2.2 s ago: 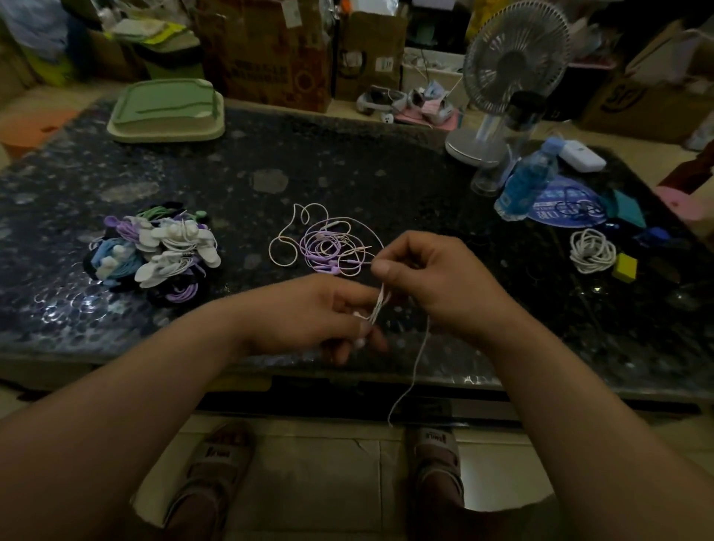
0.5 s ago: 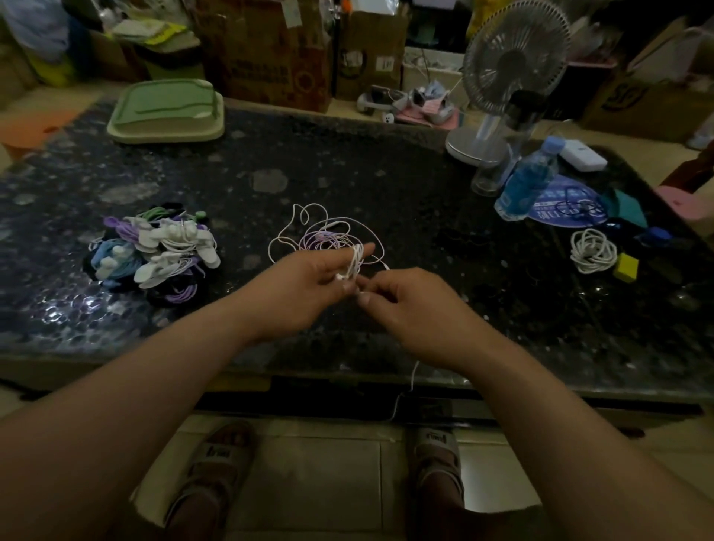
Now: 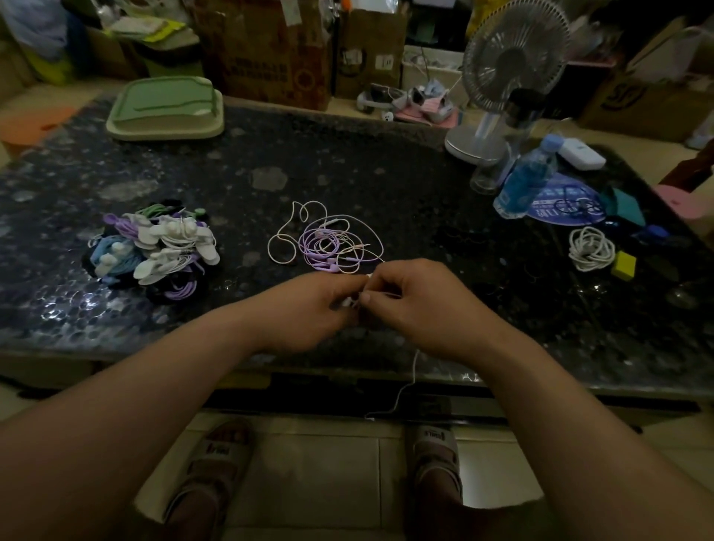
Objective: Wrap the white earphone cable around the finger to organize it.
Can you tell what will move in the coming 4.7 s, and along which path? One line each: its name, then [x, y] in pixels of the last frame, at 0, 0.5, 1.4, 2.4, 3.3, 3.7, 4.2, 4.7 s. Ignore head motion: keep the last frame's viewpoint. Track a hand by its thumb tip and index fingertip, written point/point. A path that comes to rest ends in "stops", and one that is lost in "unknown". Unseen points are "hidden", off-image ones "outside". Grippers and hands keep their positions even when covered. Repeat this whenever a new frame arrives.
white earphone cable: [359, 296] [377, 292] [362, 253] [356, 248] [374, 270] [356, 279] [367, 267] [365, 258]
left hand: [357, 313]/[379, 309] [370, 300]/[395, 296] [359, 279]/[376, 232] [357, 271]/[373, 227] [369, 299]/[403, 257] [348, 301]/[382, 280] [364, 299]/[400, 256] [358, 276]/[381, 251]
right hand: [362, 295]/[366, 306] [377, 278]/[386, 278] [372, 289]/[374, 313] [363, 282]/[361, 304] [379, 273]/[372, 291] [365, 296]/[369, 313] [378, 272]/[363, 278] [360, 290]/[347, 286]

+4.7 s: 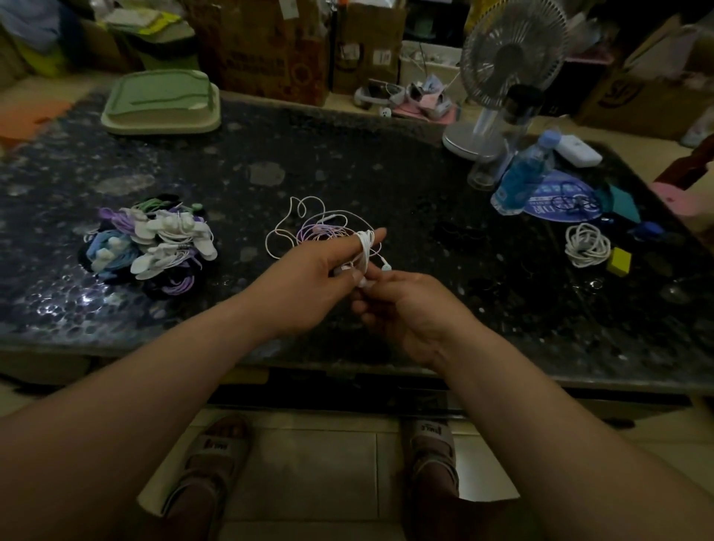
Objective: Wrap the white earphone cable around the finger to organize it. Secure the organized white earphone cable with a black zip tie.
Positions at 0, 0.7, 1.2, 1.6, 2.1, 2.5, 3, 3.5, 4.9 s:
white earphone cable: [364, 253] [368, 255] [369, 257] [367, 272] [383, 276] [396, 267] [392, 263] [380, 255] [400, 272]
black zip tie: hidden hidden hidden hidden [498, 288] [491, 289] [472, 284] [440, 264] [423, 288]
left hand: [356, 271]/[379, 246] [372, 275]/[374, 283] [372, 259]/[382, 263] [366, 268]/[367, 279] [382, 268]/[386, 282] [390, 260]/[390, 266] [387, 257]/[389, 262] [376, 247]/[380, 260] [401, 268]/[402, 268]
right hand: [358, 285]/[345, 281] [381, 253]/[384, 259] [383, 259]/[373, 261] [373, 269]/[366, 281] [391, 271]/[389, 285] [493, 306]/[489, 279] [468, 282]/[482, 285] [423, 276]/[436, 267] [410, 280]/[402, 277]

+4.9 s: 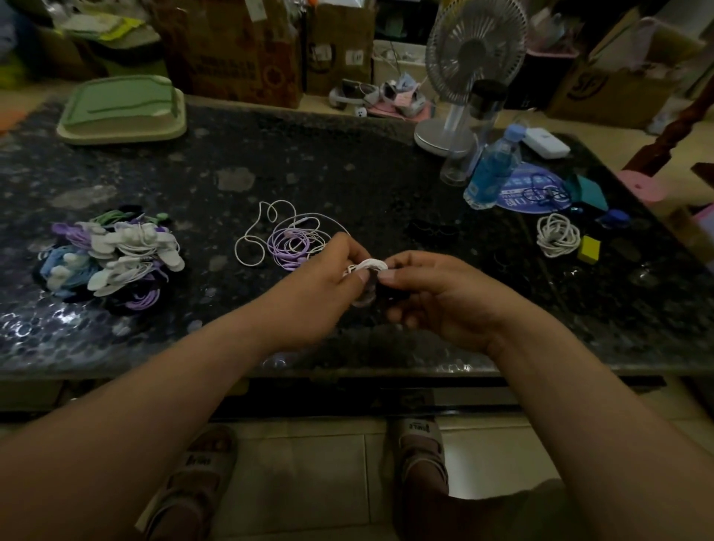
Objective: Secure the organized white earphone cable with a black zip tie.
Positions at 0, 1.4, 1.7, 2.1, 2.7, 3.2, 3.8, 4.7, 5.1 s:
white earphone cable: [368, 273] [348, 265] [340, 272] [338, 263] [334, 259] [328, 247] [355, 256] [340, 272] [338, 275]
black zip tie: [387, 289] [373, 266] [360, 263] [362, 263] [358, 262] [353, 253] [366, 241] [344, 250] [340, 258]
left hand: [368, 268]/[370, 269] [349, 263]/[358, 264] [341, 265]/[345, 273] [343, 267]/[348, 268] [345, 257]/[345, 261] [337, 247]/[341, 249] [334, 243]/[361, 241] [335, 254]/[357, 254] [339, 263]/[359, 261]
right hand: [377, 280]/[371, 277] [359, 276]/[365, 250] [347, 268]/[356, 252] [351, 269]/[359, 258] [349, 264]/[356, 253] [354, 265]/[340, 241] [373, 249]/[368, 234] [349, 268]/[357, 263] [347, 266]/[349, 271]

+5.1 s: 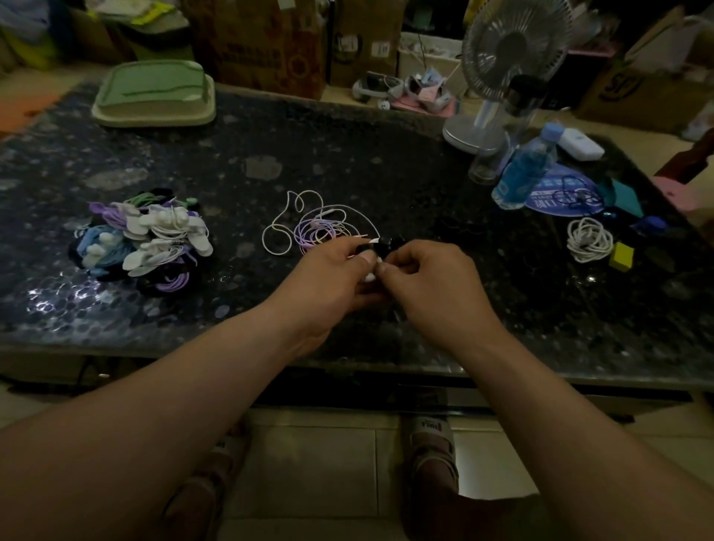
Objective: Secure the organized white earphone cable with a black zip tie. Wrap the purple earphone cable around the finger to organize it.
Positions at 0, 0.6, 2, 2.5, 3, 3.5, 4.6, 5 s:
white earphone cable: [369, 268] [379, 270] [381, 283] [377, 298] [367, 298] [302, 263] [210, 217] [210, 217]
black zip tie: [377, 251] [375, 259] [376, 268] [379, 284] [369, 284] [305, 248] [222, 219] [222, 219]
left hand: [372, 256]/[391, 256] [367, 263]/[389, 262] [381, 286]/[387, 275] [378, 281]/[387, 285] [365, 279]/[372, 285] [292, 241]/[309, 246] [179, 222]/[197, 222] [239, 230]/[255, 228]
right hand: [379, 259]/[381, 265] [390, 257]/[392, 254] [394, 258]/[398, 263] [384, 272]/[389, 276] [373, 273]/[376, 274] [306, 256]/[308, 242] [238, 197]/[236, 187] [365, 218]/[356, 213]

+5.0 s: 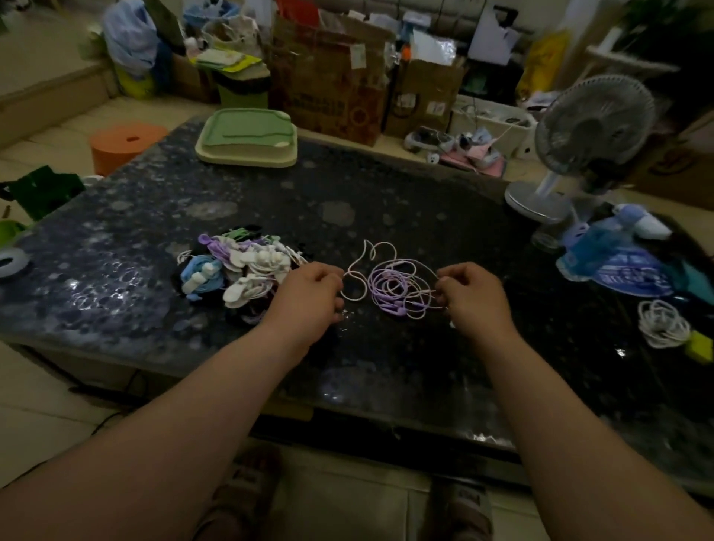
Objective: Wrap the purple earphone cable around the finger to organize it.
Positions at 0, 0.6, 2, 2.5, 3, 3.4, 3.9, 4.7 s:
purple earphone cable: [395, 289] [394, 290] [453, 311] [421, 315] [472, 348] [476, 324] [472, 341] [484, 379]
left hand: [332, 277]/[347, 277] [373, 310]/[372, 307] [446, 299]/[459, 322] [424, 372]/[421, 371] [479, 279]/[488, 300] [432, 250]/[433, 276] [455, 280]/[441, 299] [408, 304]/[409, 338]
right hand: [444, 278]/[436, 272] [422, 303]/[410, 302] [456, 316]/[428, 358] [435, 311]/[438, 324] [508, 263]/[488, 275] [593, 249]/[573, 251] [660, 243]/[642, 247] [712, 194]/[667, 194]

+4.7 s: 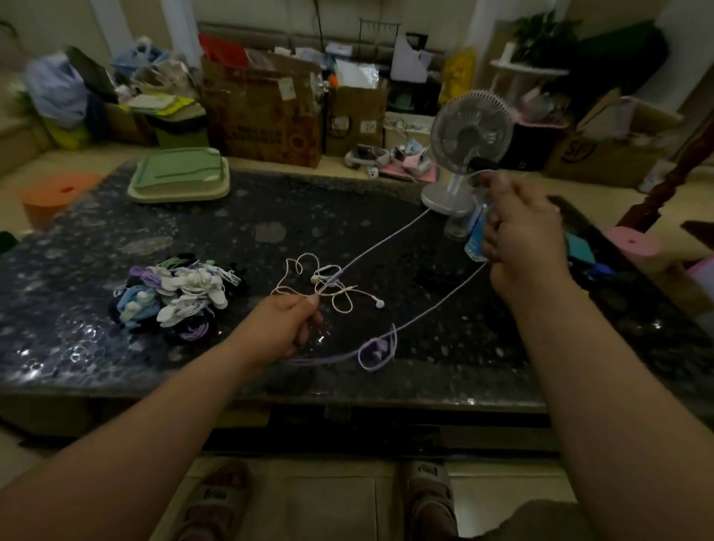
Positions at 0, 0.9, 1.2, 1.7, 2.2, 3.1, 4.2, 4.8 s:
purple earphone cable: [376, 344] [372, 323] [380, 345] [330, 362] [339, 366] [353, 339] [366, 335] [346, 292]
left hand: [316, 295]/[320, 324] [347, 216]/[375, 224] [298, 227]/[328, 240] [267, 184]/[296, 183] [288, 173]/[317, 173] [345, 219]/[364, 245] [356, 292]/[364, 302] [345, 291]/[344, 305]
right hand: [503, 175]/[480, 179] [394, 297]/[374, 299] [442, 269]/[415, 278] [384, 359]/[360, 366] [412, 383]/[402, 399] [365, 269]/[370, 231] [340, 267]/[335, 284] [343, 287]/[352, 309]

